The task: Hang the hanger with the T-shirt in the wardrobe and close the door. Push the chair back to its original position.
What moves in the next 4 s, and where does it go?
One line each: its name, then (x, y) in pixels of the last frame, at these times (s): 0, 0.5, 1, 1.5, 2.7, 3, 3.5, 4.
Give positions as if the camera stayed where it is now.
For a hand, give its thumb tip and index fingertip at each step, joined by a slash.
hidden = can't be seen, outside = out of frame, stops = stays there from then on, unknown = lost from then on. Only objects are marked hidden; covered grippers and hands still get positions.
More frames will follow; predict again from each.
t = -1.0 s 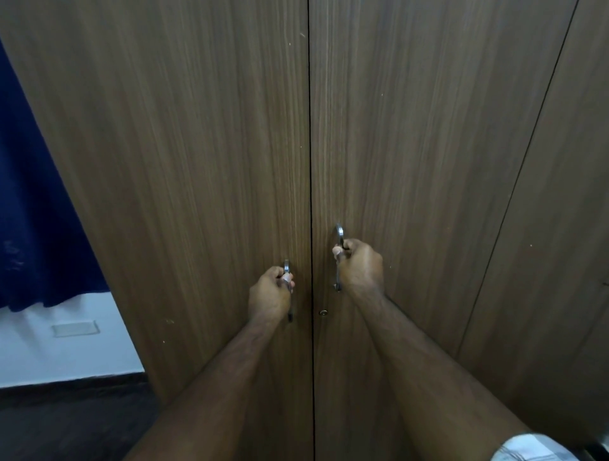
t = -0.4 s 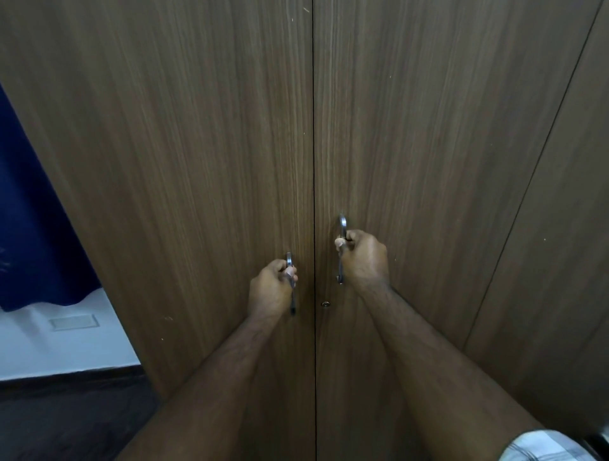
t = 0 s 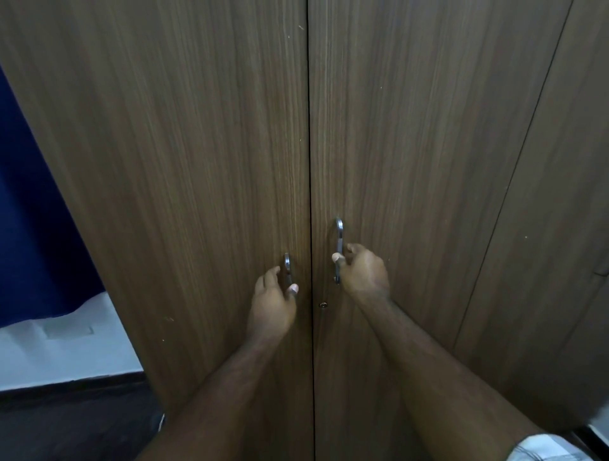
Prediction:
left hand: (294, 285)/(278, 268) (334, 331)/(319, 288) (466, 421)/(449, 362) outside outside outside outside outside
right hand: (336, 254)/(343, 250) (348, 327)/(369, 290) (481, 436)/(513, 396) outside unknown

